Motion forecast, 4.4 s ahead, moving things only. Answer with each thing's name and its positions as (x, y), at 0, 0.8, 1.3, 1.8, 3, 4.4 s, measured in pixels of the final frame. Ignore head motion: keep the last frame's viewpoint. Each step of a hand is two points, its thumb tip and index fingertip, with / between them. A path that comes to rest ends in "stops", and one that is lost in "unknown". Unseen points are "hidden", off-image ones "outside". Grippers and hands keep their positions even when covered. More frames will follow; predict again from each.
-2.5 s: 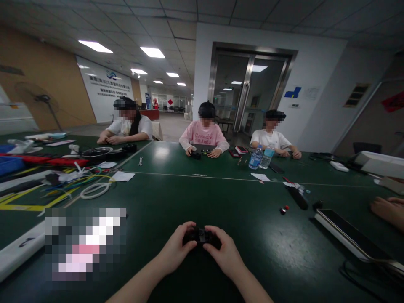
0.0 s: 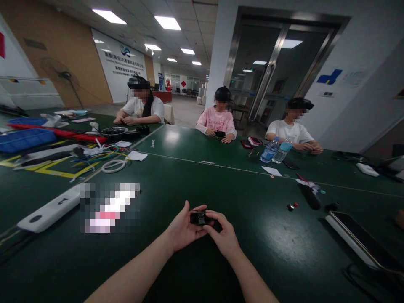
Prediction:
small black and silver clip piece: (202, 218) (206, 217) (206, 219) (221, 214) (217, 216) (206, 218)
left hand: (189, 201)/(205, 207) (204, 227)/(205, 212) (201, 230)/(204, 212) (200, 226)/(203, 209) stops
right hand: (207, 227)/(206, 215) (209, 225)/(209, 215) (206, 228)/(205, 219) (220, 218)/(220, 212) (218, 222)/(218, 213) (209, 226)/(208, 215)

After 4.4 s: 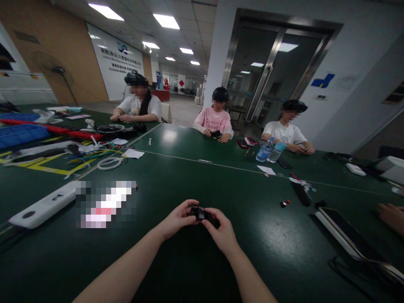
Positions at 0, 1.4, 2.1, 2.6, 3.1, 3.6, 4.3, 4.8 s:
small black and silver clip piece: (202, 214) (201, 214) (202, 214) (201, 213) (202, 214) (203, 214) (229, 204) (237, 203)
right hand: (204, 221)/(204, 210) (206, 221)/(205, 210) (203, 223)/(201, 215) (204, 222)/(202, 215) (203, 221)/(201, 214) (204, 221)/(202, 215) (229, 208)/(228, 201) (233, 207)/(235, 200)

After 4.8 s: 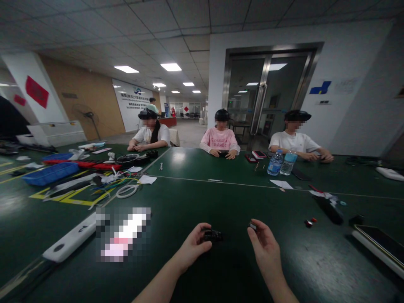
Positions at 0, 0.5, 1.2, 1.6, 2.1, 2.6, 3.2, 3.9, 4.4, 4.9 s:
small black and silver clip piece: (252, 226) (241, 229) (217, 239) stops
left hand: (212, 245)/(211, 228) (213, 246)/(212, 229) (216, 250)/(214, 232) (216, 251)/(215, 234) (216, 253)/(215, 235) (213, 245)/(212, 229) stops
right hand: (249, 230)/(250, 222) (239, 234)/(239, 226) (219, 247)/(217, 240) (221, 249)/(217, 243) (221, 254)/(216, 247) (221, 249)/(216, 239) (222, 249)/(219, 233) (223, 249)/(218, 236) stops

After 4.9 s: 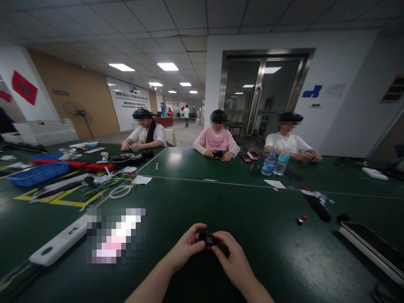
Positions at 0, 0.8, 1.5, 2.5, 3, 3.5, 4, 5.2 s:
small black and silver clip piece: (210, 239) (210, 239) (210, 239) (210, 241) (211, 242) (212, 242) (227, 232) (248, 225)
right hand: (215, 248)/(211, 237) (216, 248)/(211, 238) (215, 247)/(212, 238) (214, 251)/(210, 241) (213, 250)/(210, 243) (214, 249)/(212, 243) (227, 237)/(226, 230) (248, 230)/(248, 220)

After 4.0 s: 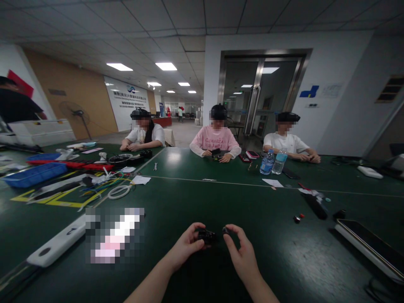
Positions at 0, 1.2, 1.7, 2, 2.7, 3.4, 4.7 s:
small black and silver clip piece: (225, 231) (247, 223) (244, 223) (243, 223) (236, 227) (210, 237) (208, 241)
left hand: (204, 242)/(205, 228) (203, 242)/(203, 227) (203, 241)/(204, 227) (203, 241)/(204, 227) (203, 241)/(204, 227) (205, 244)/(206, 228) (210, 247)/(207, 236)
right hand: (226, 235)/(225, 228) (247, 228)/(247, 218) (244, 228)/(244, 219) (243, 228)/(243, 220) (234, 232)/(234, 223) (212, 244)/(210, 237) (211, 254)/(206, 238)

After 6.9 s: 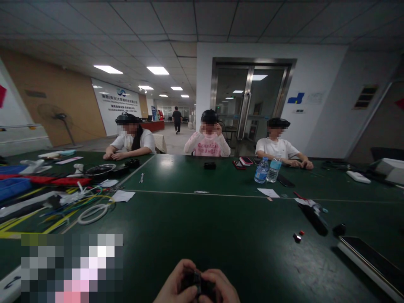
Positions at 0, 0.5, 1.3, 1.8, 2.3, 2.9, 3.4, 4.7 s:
black plastic device body: (191, 281) (194, 278) (199, 273) (200, 273) (195, 279) (196, 279) (196, 280) (196, 275)
small black and silver clip piece: hidden hidden (203, 274) (202, 275) (200, 280) (202, 281) (202, 281) (232, 263)

